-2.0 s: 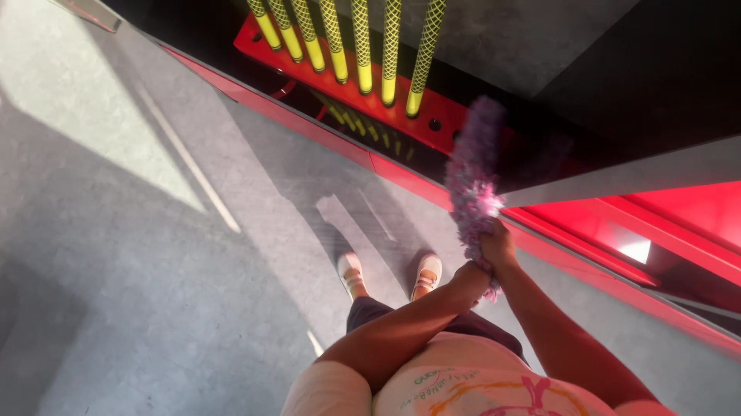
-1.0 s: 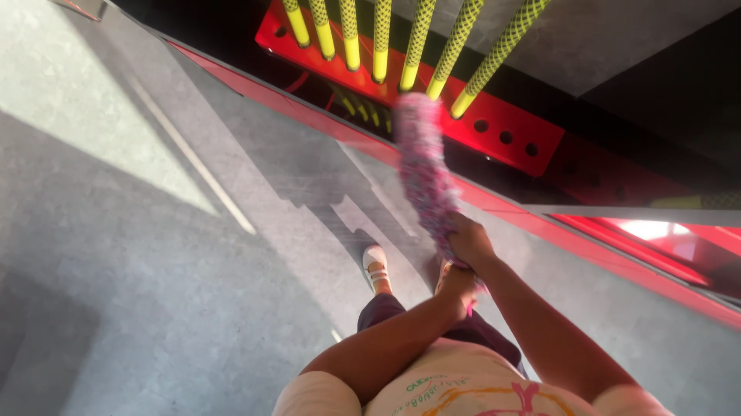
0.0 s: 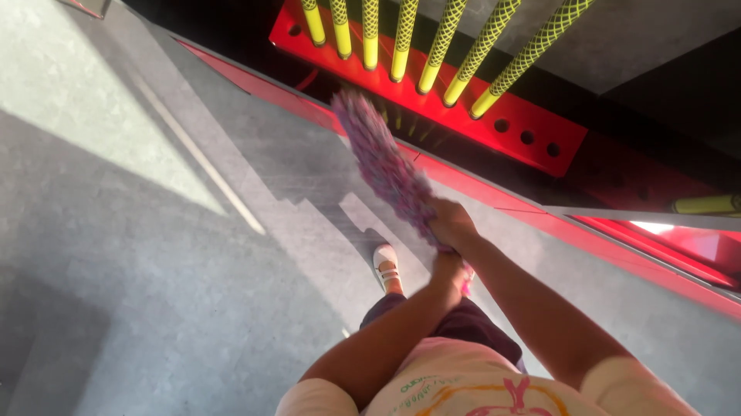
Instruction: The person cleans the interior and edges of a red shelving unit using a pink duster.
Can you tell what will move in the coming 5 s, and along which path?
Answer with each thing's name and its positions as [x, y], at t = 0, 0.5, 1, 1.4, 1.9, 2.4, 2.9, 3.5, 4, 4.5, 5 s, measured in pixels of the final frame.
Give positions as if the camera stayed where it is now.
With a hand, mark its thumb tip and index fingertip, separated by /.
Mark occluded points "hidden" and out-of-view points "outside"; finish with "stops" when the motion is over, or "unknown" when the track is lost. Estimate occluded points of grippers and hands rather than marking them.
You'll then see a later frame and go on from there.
pink fluffy duster: [401, 185] [472, 212] [416, 185] [422, 190] [435, 200] [373, 209] [432, 213] [416, 205] [383, 163] [328, 127] [302, 119]
left hand: [469, 263]/[470, 261] [450, 302]/[452, 298] [417, 272]/[416, 271] [414, 284]/[413, 283] [405, 299]/[408, 293] [410, 298]/[407, 293] [413, 292]/[408, 285] [404, 282]/[403, 276] [405, 245]/[405, 242] [392, 206]/[393, 210] [381, 181]/[385, 183]
right hand: [434, 221]/[424, 196] [459, 251]/[459, 237] [415, 228]/[417, 209] [416, 237]/[422, 220] [413, 251]/[422, 238] [397, 258]/[398, 240] [422, 257]/[431, 245] [411, 249]/[418, 234] [390, 212]/[393, 193] [359, 172]/[353, 147] [341, 148]/[328, 121]

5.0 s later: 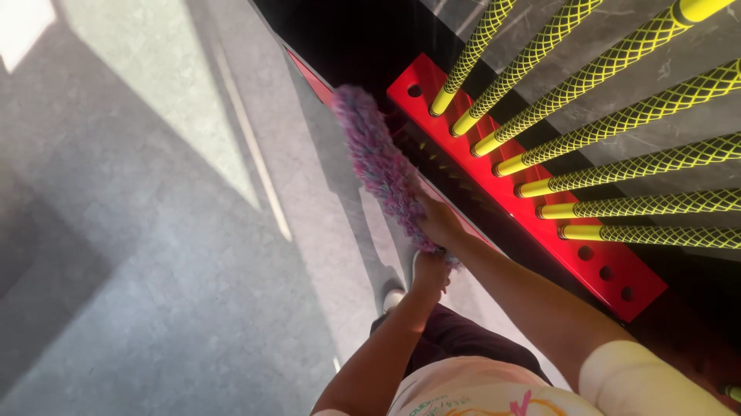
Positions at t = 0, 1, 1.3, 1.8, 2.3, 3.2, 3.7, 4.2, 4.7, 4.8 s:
pink fluffy duster: [390, 179] [343, 139] [337, 123] [370, 108] [368, 63] [367, 61] [305, 90] [317, 83] [288, 61] [290, 51]
left hand: [447, 264]/[449, 267] [365, 238]/[365, 236] [363, 217]/[365, 215] [376, 188]/[373, 186] [383, 125]/[382, 125] [385, 127]/[385, 129] [329, 163]/[335, 163] [331, 139]/[338, 143] [278, 116]/[279, 127] [272, 94]/[273, 105]
right hand: [423, 224]/[418, 194] [353, 194]/[357, 171] [350, 172]/[356, 152] [367, 153]/[375, 136] [374, 89]/[381, 68] [375, 89]/[377, 73] [323, 139]/[328, 114] [331, 126]/[334, 101] [283, 90]/[294, 75] [286, 60]/[296, 53]

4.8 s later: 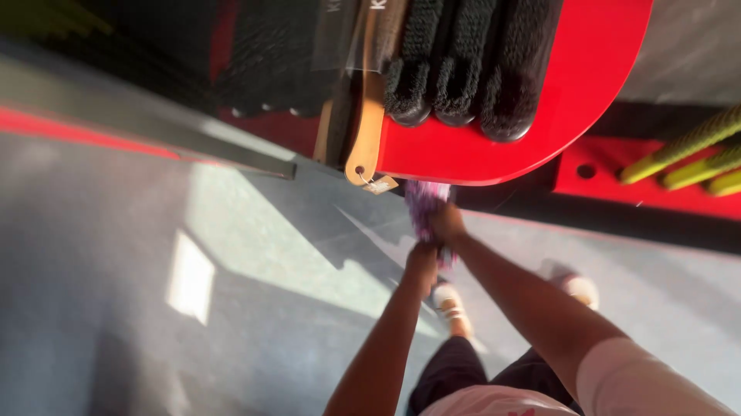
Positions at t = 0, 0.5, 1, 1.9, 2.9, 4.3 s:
pink fluffy duster: [428, 208] [429, 244] [425, 259] [539, 218] [472, 214] [476, 212]
left hand: [440, 254]/[445, 262] [450, 311]/[454, 319] [458, 341]/[457, 339] [521, 314]/[517, 306] [498, 281]/[494, 274] [491, 248]/[489, 244]
right hand: [429, 216]/[430, 204] [438, 280]/[439, 257] [438, 305]/[440, 279] [523, 271]/[541, 256] [483, 243]/[480, 229] [484, 218]/[484, 195]

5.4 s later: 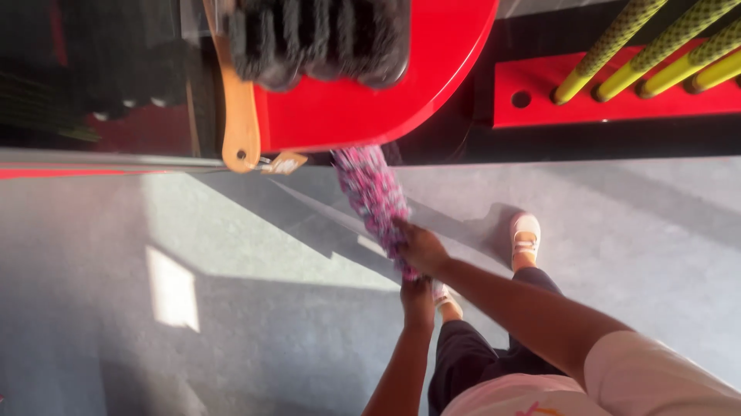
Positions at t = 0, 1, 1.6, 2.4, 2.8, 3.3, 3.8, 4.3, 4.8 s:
pink fluffy duster: [377, 202] [440, 225] [432, 280] [434, 244] [478, 261] [533, 248] [512, 249] [740, 266] outside
left hand: [434, 284]/[434, 279] [517, 293]/[513, 282] [500, 299]/[507, 303] [481, 315]/[485, 320] [494, 336]/[496, 341] [504, 321]/[502, 318] [545, 320]/[549, 323] [690, 343]/[678, 343] [717, 342]/[694, 336]
right hand: [405, 250]/[398, 220] [483, 271]/[472, 252] [462, 293]/[452, 278] [454, 269]/[455, 260] [492, 293]/[492, 283] [518, 277]/[518, 276] [523, 278]/[520, 263] [707, 303]/[710, 288] [732, 306]/[737, 293]

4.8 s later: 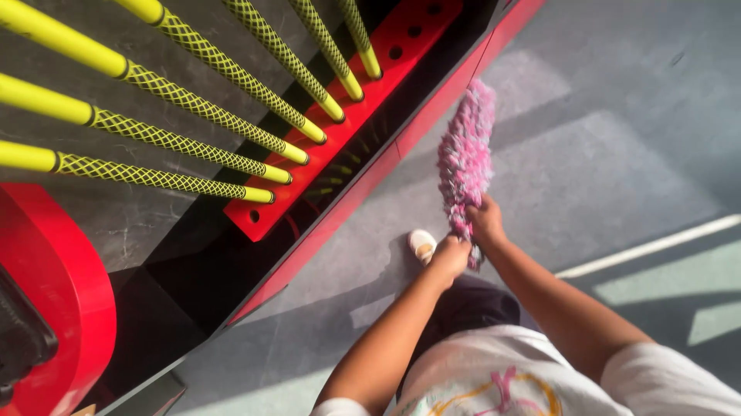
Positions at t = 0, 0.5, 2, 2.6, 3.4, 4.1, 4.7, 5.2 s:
pink fluffy duster: [465, 172] [384, 233] [408, 3] outside [230, 105] [358, 123] [98, 203] [134, 177]
left hand: [468, 245]/[465, 248] [452, 269]/[456, 267] [537, 147]/[532, 140] outside outside [407, 37]/[411, 38] [246, 160]/[253, 150] [295, 143]/[294, 138]
right hand: [463, 214]/[460, 204] [418, 250]/[408, 237] [504, 110]/[482, 88] outside [329, 43]/[295, 44] [379, 104]/[362, 100] [176, 181]/[132, 178] [221, 162]/[197, 153]

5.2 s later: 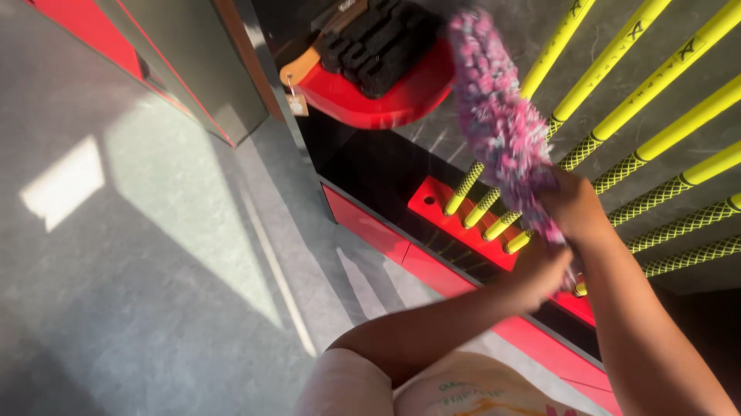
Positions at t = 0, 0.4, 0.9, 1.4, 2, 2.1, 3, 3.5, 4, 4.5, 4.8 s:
pink fluffy duster: [509, 141] [455, 225] [436, 236] [384, 179] [374, 156] [389, 143] [410, 236] [412, 245] [399, 231] [387, 214] [406, 200]
left hand: [553, 247]/[555, 245] [555, 321]/[562, 322] [542, 315]/[544, 316] [474, 242]/[481, 240] [467, 236]/[471, 228] [464, 230]/[471, 223] [479, 297]/[482, 303] [446, 302]/[447, 305] [432, 291]/[432, 293] [428, 261]/[429, 264] [425, 249]/[426, 245]
right hand: [537, 199]/[537, 181] [512, 266]/[504, 235] [494, 270]/[484, 242] [425, 212]/[407, 181] [422, 199]/[409, 166] [421, 194]/[410, 160] [442, 265]/[434, 255] [424, 275]/[420, 261] [407, 265]/[403, 259] [408, 251]/[401, 244] [413, 232]/[411, 221]

